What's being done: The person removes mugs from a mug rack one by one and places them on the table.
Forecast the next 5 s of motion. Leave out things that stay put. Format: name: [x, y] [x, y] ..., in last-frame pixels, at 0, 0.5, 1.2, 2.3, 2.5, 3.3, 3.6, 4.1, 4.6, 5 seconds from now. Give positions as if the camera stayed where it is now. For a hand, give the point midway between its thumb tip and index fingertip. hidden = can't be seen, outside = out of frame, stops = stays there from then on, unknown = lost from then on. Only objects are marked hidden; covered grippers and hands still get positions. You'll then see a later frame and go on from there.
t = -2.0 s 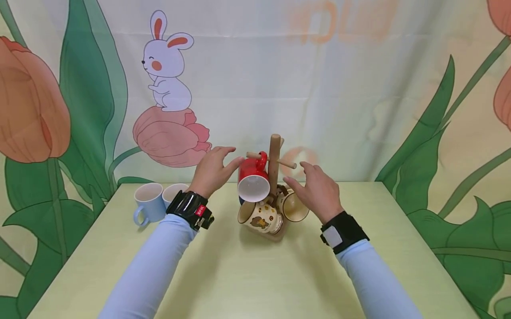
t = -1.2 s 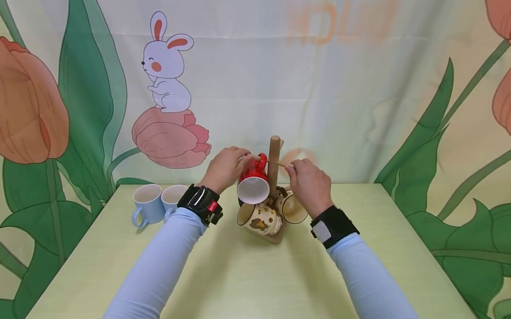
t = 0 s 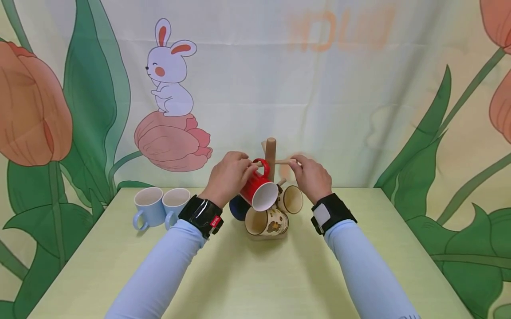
wooden mug rack: [270, 177] [269, 177] [269, 177] [270, 162] [270, 162] [270, 163] [270, 163] [269, 163] [270, 168] [270, 171]
dark blue mug: [239, 207] [240, 214] [241, 214] [242, 214] [242, 213] [242, 214] [242, 214] [245, 216] [250, 217] [254, 218]
left hand: [250, 168] [254, 171] [254, 169] [251, 146] [254, 146] [256, 148] [255, 148] [252, 149] [250, 151] [249, 154]
right hand: [280, 162] [279, 159] [281, 158] [253, 171] [254, 170] [254, 170] [254, 171] [257, 172] [263, 173] [270, 174]

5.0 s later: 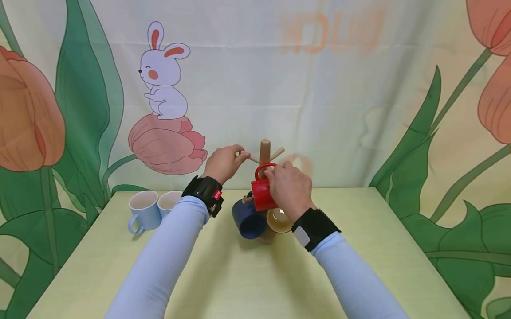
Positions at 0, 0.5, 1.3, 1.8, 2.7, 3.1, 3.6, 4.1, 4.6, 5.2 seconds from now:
red mug: [263, 192] [268, 192] [274, 190] [278, 188] [284, 185] [284, 185] [288, 183] stops
dark blue mug: [249, 219] [252, 220] [258, 220] [261, 221] [268, 220] stops
left hand: [243, 156] [242, 157] [244, 161] [245, 163] [249, 166] [248, 167] [238, 183] [233, 216] [231, 222] [229, 225]
right hand: [264, 175] [269, 173] [274, 171] [277, 168] [281, 164] [282, 163] [293, 173] [285, 181] stops

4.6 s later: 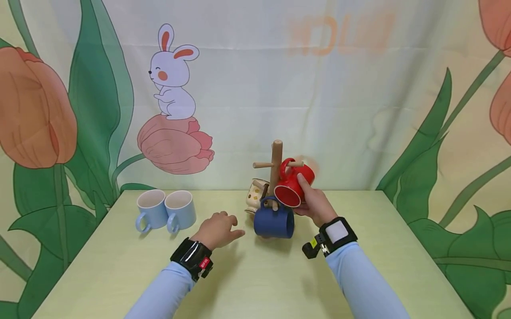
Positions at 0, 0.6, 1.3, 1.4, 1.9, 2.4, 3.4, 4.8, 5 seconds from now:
red mug: [293, 184] [296, 183] [311, 183] [314, 184] [317, 197] [303, 210] [277, 223] [232, 199] [225, 200]
left hand: [236, 223] [235, 225] [234, 230] [234, 230] [236, 224] [245, 219] [254, 223] [218, 202] [214, 202]
right hand: [287, 180] [291, 179] [304, 179] [306, 180] [310, 191] [295, 202] [272, 216] [300, 222] [300, 226]

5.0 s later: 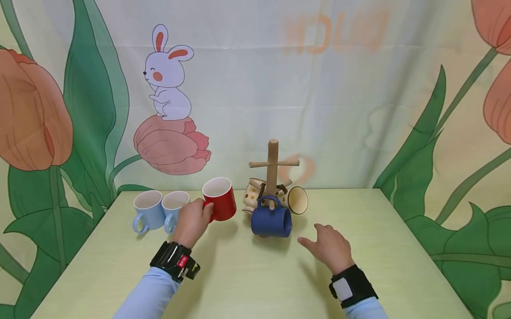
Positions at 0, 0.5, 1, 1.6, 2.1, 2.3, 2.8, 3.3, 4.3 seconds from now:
red mug: [219, 199] [212, 203] [207, 208] [203, 209] stops
left hand: [210, 202] [206, 205] [202, 208] [199, 210] [198, 206] [197, 201] [205, 193] [226, 188] [251, 181]
right hand: [297, 225] [296, 229] [295, 230] [293, 232] [292, 232] [291, 231] [290, 228] [285, 215] [264, 202]

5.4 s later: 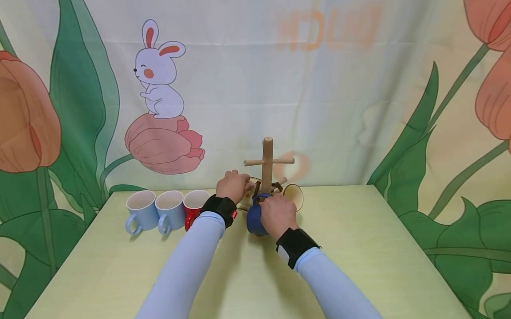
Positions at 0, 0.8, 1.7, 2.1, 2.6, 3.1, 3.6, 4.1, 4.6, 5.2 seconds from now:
dark blue mug: [256, 219] [266, 216] [269, 215] [270, 215] [271, 214] [272, 214] [272, 214] [272, 213] stops
left hand: [247, 180] [244, 184] [243, 186] [244, 186] [243, 187] [243, 188] [242, 188] [240, 189] [233, 190] [229, 203]
right hand: [260, 201] [269, 198] [270, 197] [270, 196] [271, 196] [271, 196] [271, 195] [272, 195] [274, 193] [285, 203]

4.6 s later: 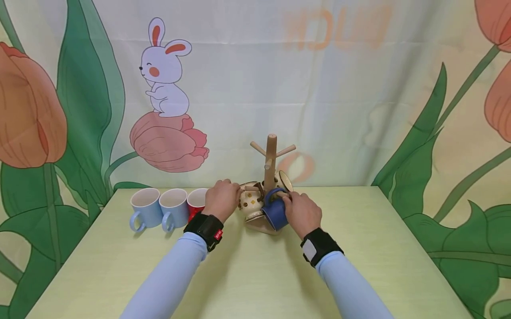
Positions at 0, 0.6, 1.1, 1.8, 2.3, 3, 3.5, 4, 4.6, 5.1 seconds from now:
dark blue mug: [277, 213] [277, 213] [282, 210] [282, 210] [282, 210] [284, 212] [289, 211] [297, 215] [297, 223] [289, 226]
left hand: [237, 189] [232, 202] [236, 219] [235, 226] [236, 226] [236, 227] [237, 229] [235, 230] [240, 230] [246, 226]
right hand: [278, 193] [288, 203] [281, 210] [277, 205] [276, 203] [277, 204] [282, 203] [290, 205] [292, 211] [282, 215]

